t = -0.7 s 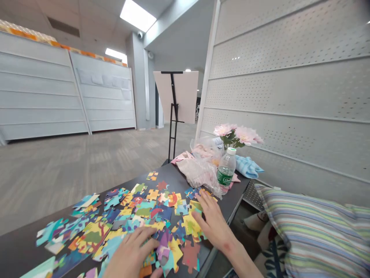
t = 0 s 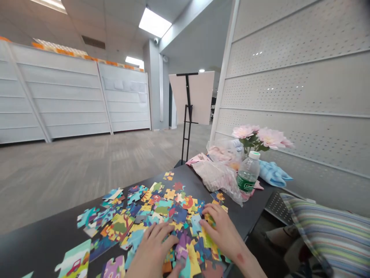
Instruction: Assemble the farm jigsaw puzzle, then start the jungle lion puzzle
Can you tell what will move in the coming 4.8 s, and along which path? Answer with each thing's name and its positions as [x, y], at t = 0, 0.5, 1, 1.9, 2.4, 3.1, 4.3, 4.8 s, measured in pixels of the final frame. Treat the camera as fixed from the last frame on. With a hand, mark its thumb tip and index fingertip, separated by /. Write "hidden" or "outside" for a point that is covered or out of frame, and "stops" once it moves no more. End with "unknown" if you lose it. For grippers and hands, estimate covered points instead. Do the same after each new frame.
yellow puzzle piece with green tree: [119, 226] [119, 226] [119, 226] [119, 226] hidden hidden [150, 208] [152, 203]
yellow puzzle piece: [209, 236] [200, 222] [200, 222] [200, 222] hidden hidden hidden hidden
left hand: [174, 263]/[179, 244] [183, 270]/[181, 245] [183, 266]/[181, 243] [180, 254]/[178, 244] unknown
right hand: [203, 219]/[203, 218] [198, 258]/[193, 226] [179, 224]/[179, 200] [168, 192]/[159, 187] [157, 199]/[153, 190] [155, 195]/[147, 192] [142, 217]/[143, 206] [148, 213]/[149, 202]

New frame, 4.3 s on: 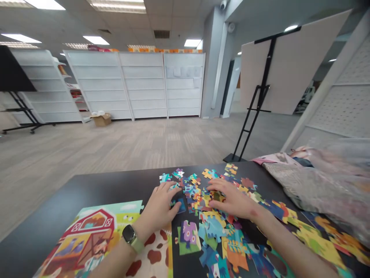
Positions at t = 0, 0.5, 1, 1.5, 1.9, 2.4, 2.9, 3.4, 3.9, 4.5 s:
purple monster puzzle piece: [189, 232] [189, 232] [188, 225] [176, 191] [180, 194] stops
yellow puzzle piece with green tree: [217, 196] [219, 192] [220, 192] [219, 190] [224, 187] [226, 191] [230, 191] [235, 175] [265, 205] [279, 211]
green and blue puzzle piece: hidden hidden hidden hidden hidden hidden hidden hidden [246, 199] [248, 190]
left hand: [178, 201]/[183, 189] [181, 223]/[182, 210] [179, 228]/[188, 218] [172, 197]/[173, 193] [189, 228]/[191, 217] [199, 250]/[205, 237] [197, 252]/[194, 248] [198, 258]/[210, 233] [196, 260]/[208, 239] [195, 260]/[208, 240]
right hand: [210, 201]/[207, 191] [215, 200]/[213, 190] [214, 197]/[214, 190] [217, 196]/[220, 191] [218, 190]/[227, 191] [222, 183]/[224, 189] [232, 186]/[220, 186] [238, 172]/[230, 169] [248, 196]/[254, 197] [250, 188]/[247, 185]

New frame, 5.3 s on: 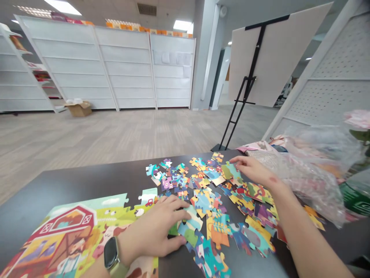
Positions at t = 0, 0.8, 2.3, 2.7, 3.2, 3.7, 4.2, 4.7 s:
pale blue and green puzzle piece: [194, 219] [194, 219] [192, 208] [192, 208] [182, 198] stops
yellow patterned puzzle piece: hidden hidden [211, 192] [225, 173] [227, 171] [225, 170] [223, 171] [222, 172]
left hand: [183, 244]/[194, 224] [185, 245]/[191, 234] [180, 218]/[191, 213] [182, 220]/[191, 212] [179, 202]/[182, 188] [203, 276]/[203, 273] [215, 261]/[228, 238] outside/[224, 249]
right hand: [238, 168]/[230, 165] [211, 199]/[206, 186] [212, 205]/[202, 180] [224, 181]/[216, 167] [222, 173]/[221, 168] [220, 173]/[220, 168] stops

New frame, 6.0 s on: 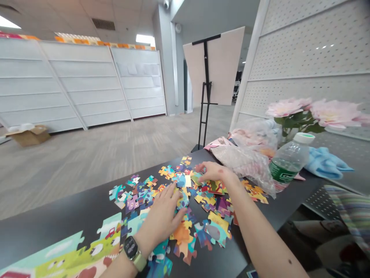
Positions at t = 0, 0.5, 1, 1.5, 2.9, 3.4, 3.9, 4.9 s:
teal and pink puzzle piece: hidden hidden hidden hidden hidden hidden [214, 127] [159, 187]
clear plastic bag: [257, 136] [257, 136] [257, 136] [257, 136] hidden hidden [245, 130] [116, 168]
cream and green puzzle piece: hidden hidden [178, 185] [161, 210] [161, 215] [164, 217] [161, 222] [155, 223]
green and blue puzzle piece: [198, 178] [199, 166] [187, 161] [187, 181] [184, 183] [184, 183] [184, 183] hidden
left hand: [184, 207]/[184, 199] [179, 207]/[184, 196] [173, 185]/[172, 179] [155, 209]/[155, 200] [154, 211]/[159, 203] [154, 214]/[162, 205] [153, 211]/[159, 197] [95, 193]/[94, 195]
right hand: [201, 181]/[200, 171] [201, 171]/[198, 160] [190, 163]/[190, 156] [192, 177]/[185, 174] unknown

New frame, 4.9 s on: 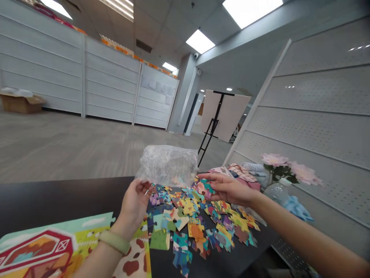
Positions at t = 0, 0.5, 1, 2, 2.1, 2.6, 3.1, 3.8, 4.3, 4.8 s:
teal and pink puzzle piece: [202, 188] [195, 192] [187, 195] [170, 200] [159, 196] [138, 193] [121, 209] [110, 216] [122, 215] [123, 216]
clear plastic bag: [168, 165] [180, 166] [205, 169] [249, 175] stops
left hand: [143, 180]/[143, 181] [155, 183]/[155, 182] [159, 190]/[160, 181] [173, 206]/[165, 199] [159, 205]/[153, 199] [132, 199]/[132, 191] [115, 204]/[119, 203] [117, 201]/[120, 202] [118, 204]/[125, 202] [120, 219]/[127, 209]
right hand: [209, 185]/[199, 177] [198, 190]/[188, 175] unknown

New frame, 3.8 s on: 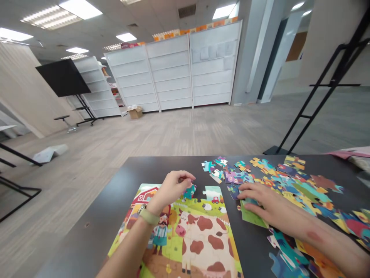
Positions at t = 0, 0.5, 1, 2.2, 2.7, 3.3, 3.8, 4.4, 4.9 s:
teal and pink puzzle piece: [190, 191] [199, 193] [200, 194] [186, 173] [187, 175] [188, 175] [190, 171] stops
cream and green puzzle piece: [272, 216] [272, 216] [272, 216] [272, 216] [272, 216] [266, 207] [292, 205] hidden hidden
left hand: [192, 180]/[195, 181] [193, 183]/[199, 182] [197, 196]/[202, 189] [187, 174]/[186, 170] [190, 179]/[189, 175] [191, 180]/[191, 176] [197, 185]/[198, 182] [197, 186]/[198, 182] [198, 184]/[201, 181]

